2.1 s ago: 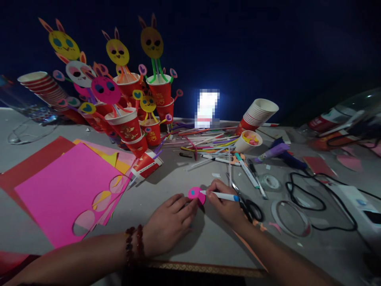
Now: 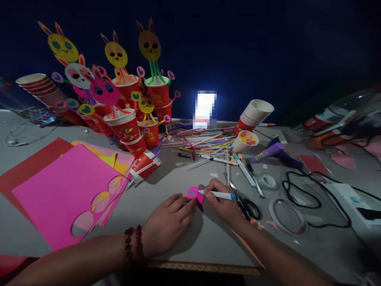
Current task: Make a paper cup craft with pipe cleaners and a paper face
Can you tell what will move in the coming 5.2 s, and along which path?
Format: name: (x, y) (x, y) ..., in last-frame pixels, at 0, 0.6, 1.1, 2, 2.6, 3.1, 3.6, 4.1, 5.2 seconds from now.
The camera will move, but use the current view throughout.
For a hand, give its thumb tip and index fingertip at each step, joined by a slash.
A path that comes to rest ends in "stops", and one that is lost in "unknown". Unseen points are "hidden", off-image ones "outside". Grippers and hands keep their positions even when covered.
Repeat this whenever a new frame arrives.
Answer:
white marker with blue end: (218, 195) (218, 195) (218, 195) (219, 195) (219, 194) (219, 195) (221, 194) (221, 191) (228, 222)
blue marker cap: hidden hidden hidden hidden hidden hidden hidden (189, 227) (187, 218)
left hand: (192, 230)/(197, 208) (193, 229)/(197, 209) (193, 230)/(197, 208) (193, 230)/(196, 208) (193, 229)/(196, 209) (193, 230)/(197, 208) (193, 230)/(196, 209) (193, 231)/(196, 210) (195, 229)/(188, 218)
right hand: (207, 191)/(208, 197) (207, 191)/(209, 198) (208, 191)/(209, 197) (208, 190)/(210, 197) (209, 190)/(211, 197) (209, 191)/(211, 198) (209, 189)/(211, 196) (208, 185)/(210, 189) (214, 218)/(217, 224)

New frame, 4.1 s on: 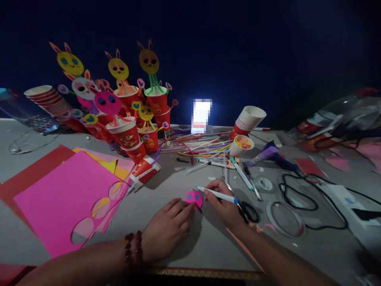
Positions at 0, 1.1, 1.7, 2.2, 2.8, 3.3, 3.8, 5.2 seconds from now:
white marker with blue end: (219, 195) (226, 227) (223, 225) (210, 200) (208, 199) (207, 199) (207, 199) (224, 221)
blue marker cap: (188, 232) (186, 223) (186, 231) (189, 233) (189, 233) (188, 232) (189, 232) (184, 222)
left hand: (192, 235)/(195, 214) (194, 232)/(187, 222) (193, 235)/(187, 227) (191, 235)/(196, 220) (192, 235)/(195, 220) (192, 236)/(196, 220) (193, 236)/(196, 219) (191, 227)/(191, 219)
right hand: (206, 189)/(208, 193) (211, 221)/(215, 227) (208, 212)/(207, 214) (199, 196)/(202, 202) (197, 196)/(200, 202) (197, 197)/(200, 202) (198, 197)/(200, 202) (206, 214)/(210, 220)

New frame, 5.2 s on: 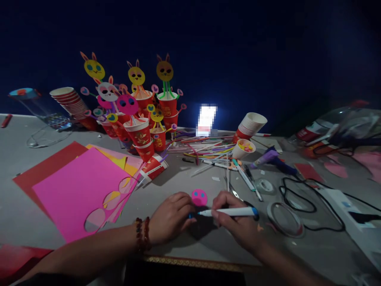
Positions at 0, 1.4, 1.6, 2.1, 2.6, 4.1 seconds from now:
round pink paper face: (199, 198) (199, 198) (199, 198) (199, 198) (199, 198) (187, 177)
white marker with blue end: (229, 212) (244, 247) (219, 204) (202, 177) (196, 179) (196, 179)
blue marker cap: (190, 215) hidden hidden hidden (177, 177) (177, 177)
black pen: (252, 180) (252, 180) (252, 180) (252, 180) hidden (231, 181)
left hand: (196, 221)/(197, 214) (214, 238)/(197, 229) (199, 202)/(189, 202) (185, 177)/(188, 175) (192, 212)/(197, 204) (181, 174)/(181, 176)
right hand: (212, 207)/(216, 212) (228, 217)/(216, 231) (216, 217)/(213, 227) (255, 188)/(253, 191) (251, 173)/(253, 176) (219, 174)/(210, 178)

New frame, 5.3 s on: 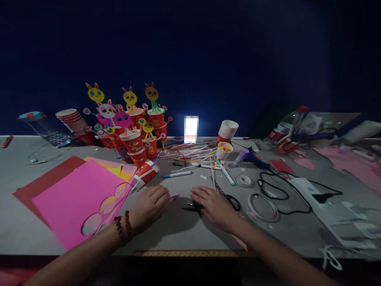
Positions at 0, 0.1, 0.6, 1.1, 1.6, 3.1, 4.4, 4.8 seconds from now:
round pink paper face: (174, 197) (172, 199) (168, 200) (173, 198) (172, 198) (175, 202) (180, 203) (180, 203)
black pen: (196, 206) (195, 204) (197, 209) (196, 207) (196, 205) (194, 188) stops
left hand: (168, 199)/(169, 200) (166, 202)/(167, 202) (162, 203)/(164, 203) (168, 200)/(169, 200) (167, 199)/(168, 199) (171, 202)/(172, 203) (177, 203)/(176, 205) (178, 203)/(176, 205)
right hand: (203, 207)/(189, 194) (202, 206)/(189, 195) (204, 208)/(191, 197) (203, 208)/(190, 196) (203, 207)/(190, 196) (191, 190)/(192, 192) (194, 189)/(194, 190) (195, 189)/(194, 189)

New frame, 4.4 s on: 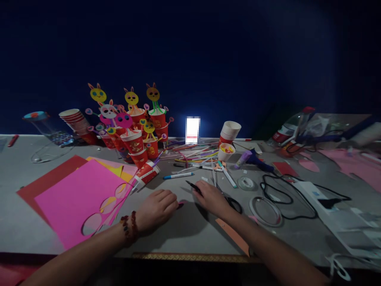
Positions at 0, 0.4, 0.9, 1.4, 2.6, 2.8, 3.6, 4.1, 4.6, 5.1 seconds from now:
round pink paper face: (180, 205) (180, 205) (183, 199) (185, 201) (188, 198) stops
black pen: (196, 188) (196, 188) (196, 188) (196, 188) (216, 174) (217, 168) (212, 187) (202, 191) stops
left hand: (177, 205)/(176, 207) (178, 205)/(176, 207) (180, 207)/(180, 206) (183, 209)/(181, 211) (181, 212)/(186, 208) (180, 213)/(187, 208) (182, 218)/(186, 214) stops
right hand: (195, 191)/(195, 192) (195, 190)/(195, 191) (194, 193)/(195, 192) (195, 191)/(194, 191) (213, 173)/(210, 172) (216, 171)/(210, 167) (199, 184)/(199, 182) (190, 193)/(191, 194) (193, 192)/(194, 197) (191, 192)/(193, 197)

